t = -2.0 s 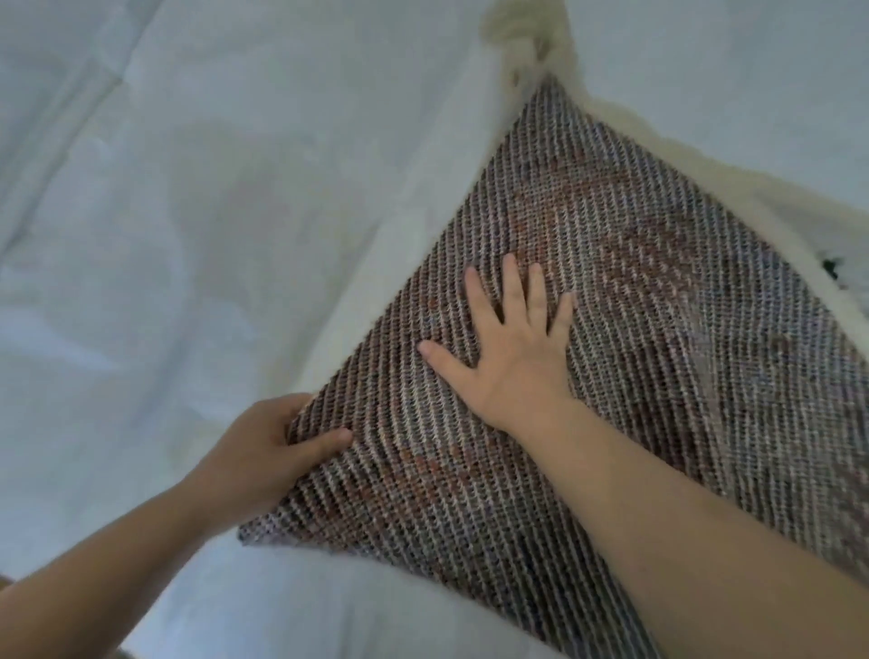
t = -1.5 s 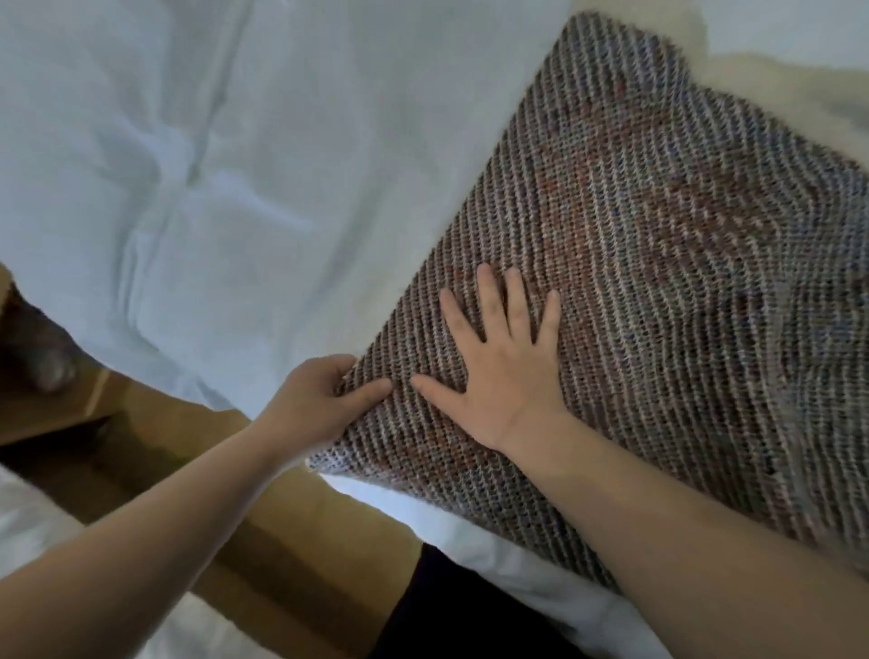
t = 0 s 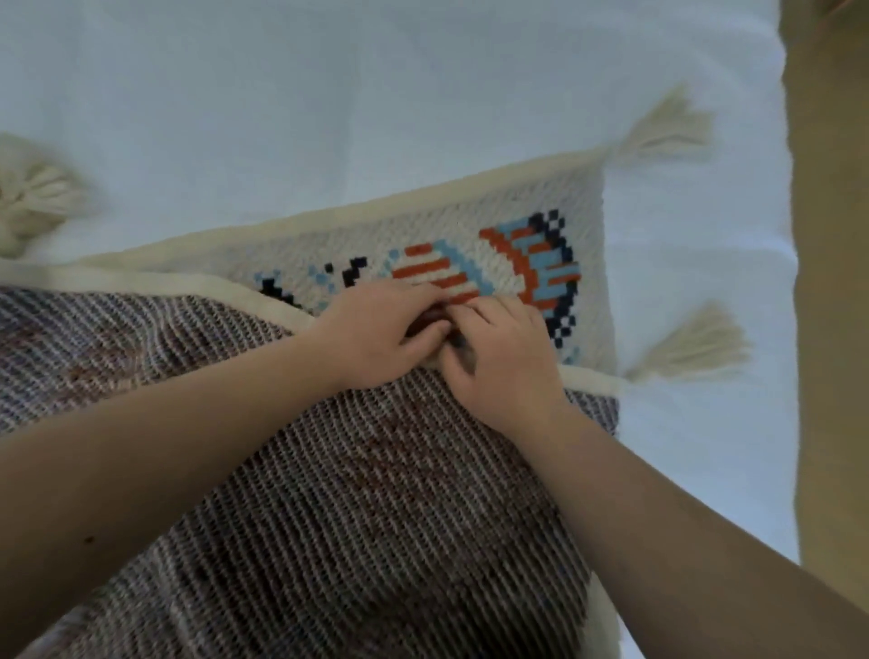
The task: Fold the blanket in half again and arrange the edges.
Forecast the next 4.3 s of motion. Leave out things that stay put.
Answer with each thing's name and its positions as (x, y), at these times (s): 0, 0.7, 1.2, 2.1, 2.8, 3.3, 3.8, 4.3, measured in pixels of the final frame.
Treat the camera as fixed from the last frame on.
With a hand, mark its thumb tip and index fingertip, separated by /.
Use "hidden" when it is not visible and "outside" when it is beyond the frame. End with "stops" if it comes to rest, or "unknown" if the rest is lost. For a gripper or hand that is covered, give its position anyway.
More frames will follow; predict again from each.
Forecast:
woven blanket with cream tassels: (285, 516) (336, 490) (344, 469) (388, 429) (386, 445) (369, 438) (375, 434) (385, 392)
left hand: (451, 321)/(453, 303) (511, 244)/(487, 256) (532, 241)/(511, 249) (597, 146)/(589, 156) (602, 139)/(592, 144) (618, 135)/(595, 114) (630, 169)/(583, 162) (657, 128)/(625, 121)
right hand: (441, 344)/(448, 320) (590, 209)/(580, 206) (569, 247)/(577, 249) (621, 173)/(616, 184) (596, 149)/(634, 132) (628, 153)/(645, 138) (620, 278)/(639, 264) (642, 364)/(642, 381)

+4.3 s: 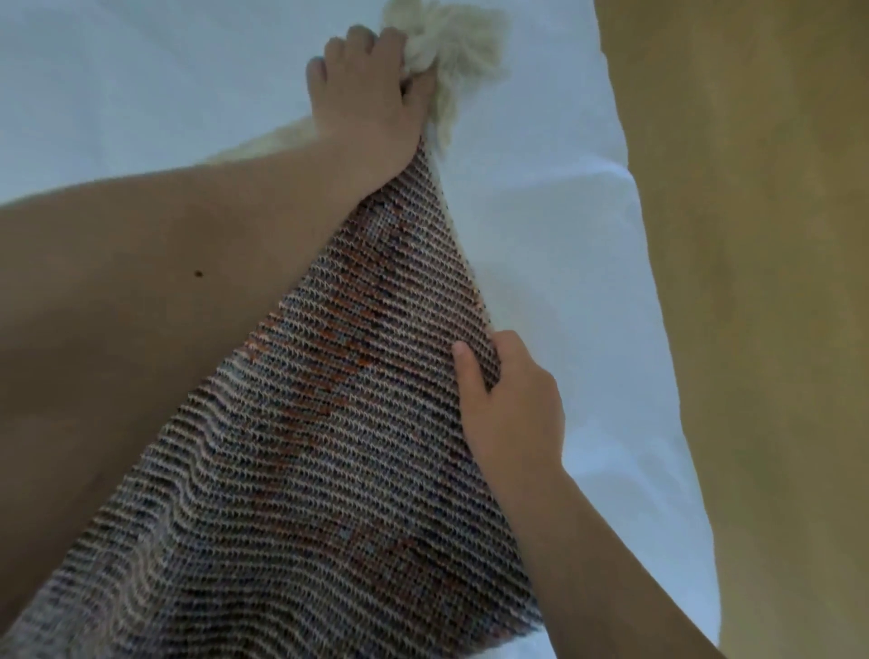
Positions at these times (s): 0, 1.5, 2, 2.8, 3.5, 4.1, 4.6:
woven blanket with cream tassels: (204, 435) (231, 489) (220, 533) (220, 533) (171, 488) (66, 528) outside
left hand: (420, 73)/(399, 73) (537, 364)/(510, 346) (550, 589)/(579, 514) (228, 362)/(190, 280) (142, 259)/(145, 249) outside outside
right hand: (461, 339)/(475, 355) (574, 612)/(596, 611) (519, 621)/(562, 556) (252, 346)/(271, 277) (236, 227)/(255, 207) outside outside

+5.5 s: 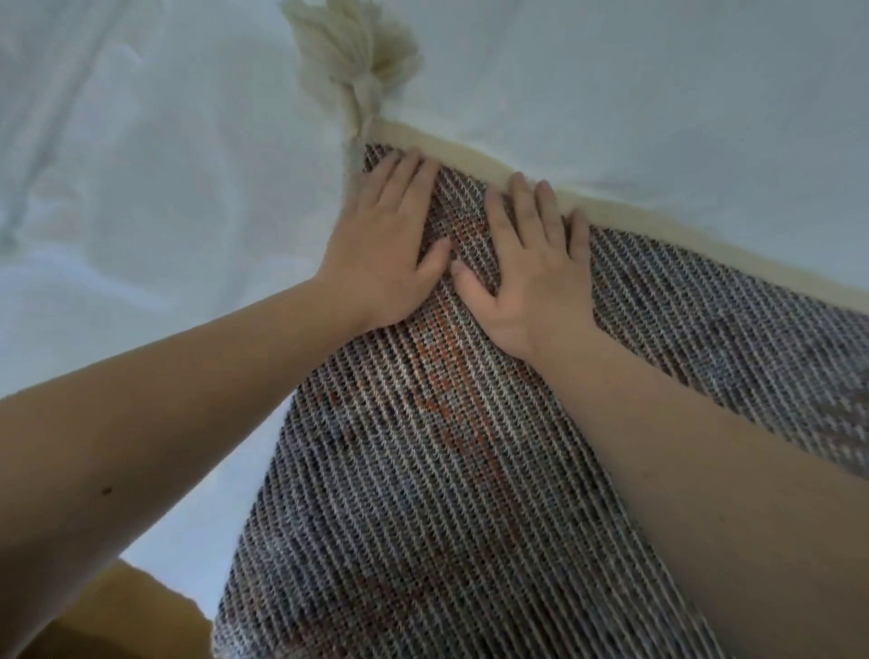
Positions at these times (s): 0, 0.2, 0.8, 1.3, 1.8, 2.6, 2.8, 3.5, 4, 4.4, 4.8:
woven blanket with cream tassels: (611, 496) (611, 496) (637, 489) (596, 448) (588, 462) (625, 440) (625, 440) (625, 440) (686, 468) (621, 436) (574, 475)
left hand: (447, 233)/(425, 152) (431, 186)/(377, 109) (374, 336)/(337, 271) (303, 552)/(308, 545) outside/(251, 649) (510, 651)/(507, 544) outside/(588, 614) outside outside outside outside
right hand: (460, 258)/(498, 184) (461, 277)/(500, 202) (399, 392)/(440, 304) (312, 540)/(340, 445) (257, 605)/(278, 490) (506, 641)/(544, 564) outside/(656, 612) outside outside outside outside

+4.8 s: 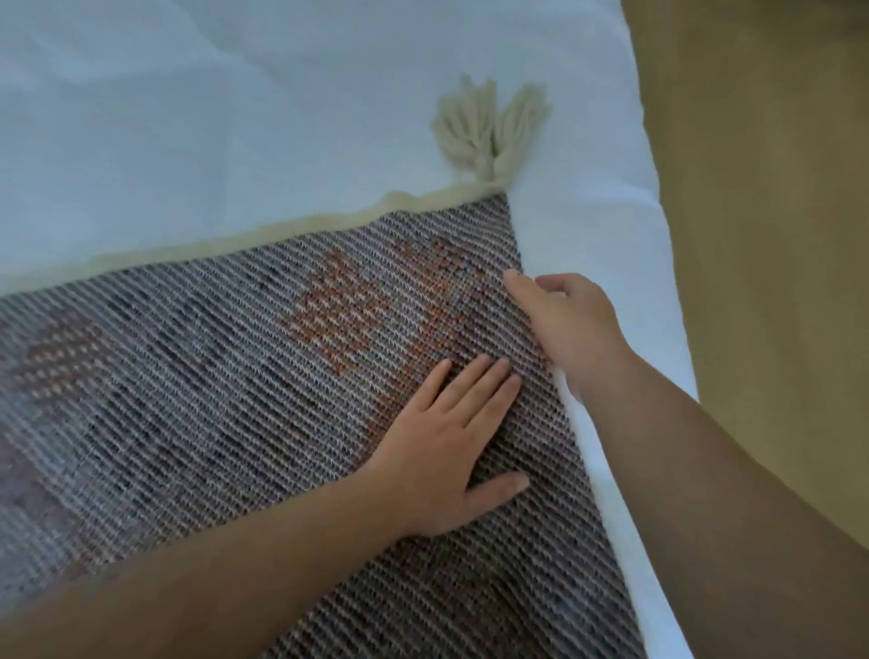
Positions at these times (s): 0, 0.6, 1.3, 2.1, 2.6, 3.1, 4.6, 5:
woven blanket with cream tassels: (258, 462) (286, 448) (300, 483) (276, 465) (255, 470) (299, 449) (263, 445) hidden
left hand: (532, 472)/(516, 367) (486, 372)/(469, 280) (323, 188)/(371, 197) (9, 278)/(6, 293) outside outside/(4, 266) outside unknown
right hand: (494, 262)/(515, 282) (513, 180)/(536, 196) (314, 220)/(310, 215) outside outside outside/(10, 437) outside unknown

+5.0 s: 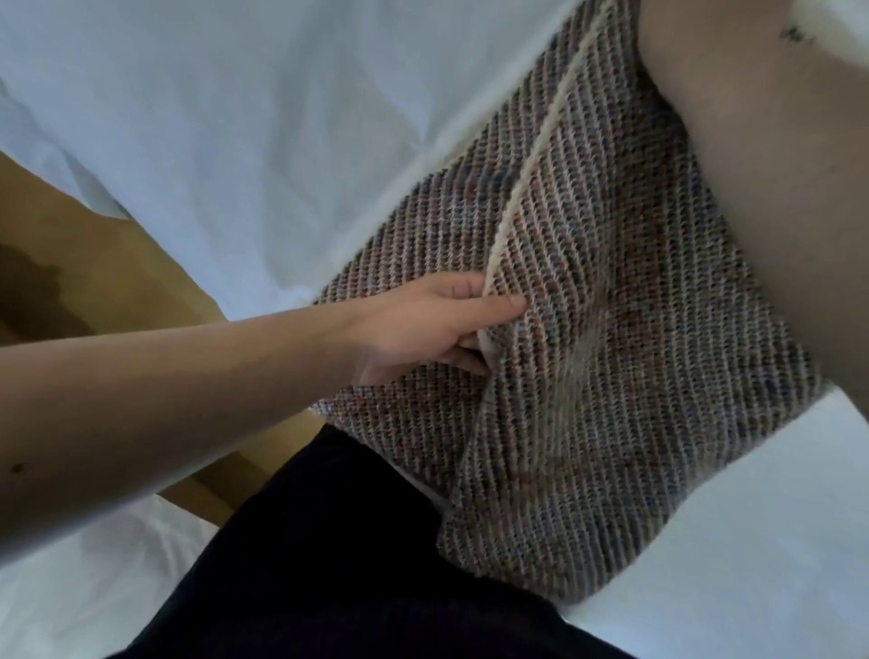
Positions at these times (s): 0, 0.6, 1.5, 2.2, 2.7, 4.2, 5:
woven blanket with cream tassels: hidden hidden (575, 305) (558, 321) (542, 307) (563, 317) (560, 330)

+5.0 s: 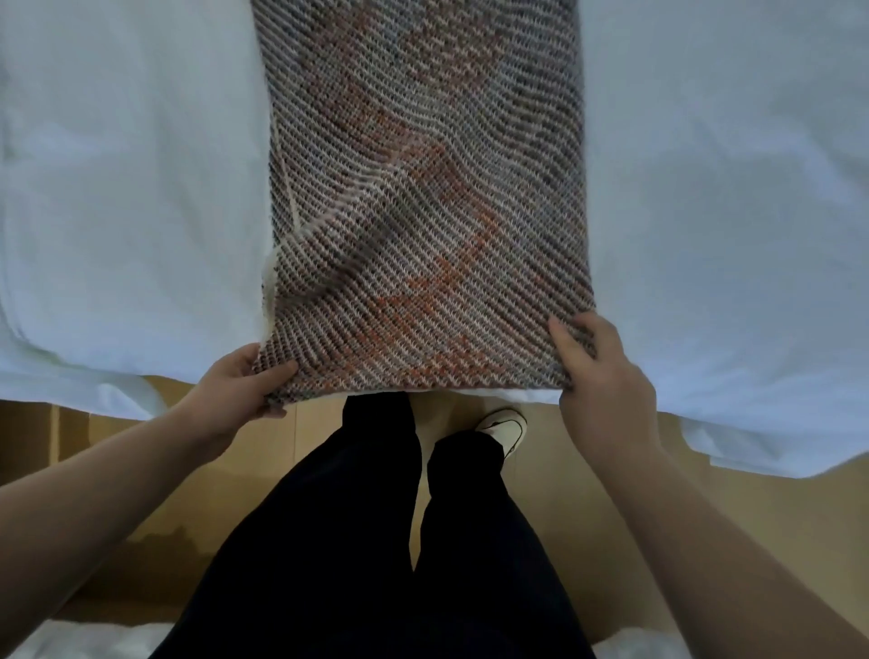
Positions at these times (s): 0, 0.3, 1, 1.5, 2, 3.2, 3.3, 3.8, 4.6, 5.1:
woven blanket with cream tassels: (434, 177) (437, 220) (424, 193) (416, 153) (407, 122) (431, 171) (431, 171) (431, 171) (431, 204) (425, 228)
left hand: (292, 367)/(295, 362) (315, 401)/(298, 386) outside/(261, 18) outside outside (379, 51)/outside (422, 119)/(413, 43) (377, 296)/(378, 218) (348, 406)/(316, 375) (327, 407)/(332, 406)
right hand: (585, 394)/(556, 326) (590, 467)/(567, 387) (403, 68)/outside (417, 20)/(465, 6) outside (493, 26)/outside (455, 72)/(495, 2) (417, 282)/(451, 219) (465, 413)/(466, 349) (416, 423)/(405, 366)

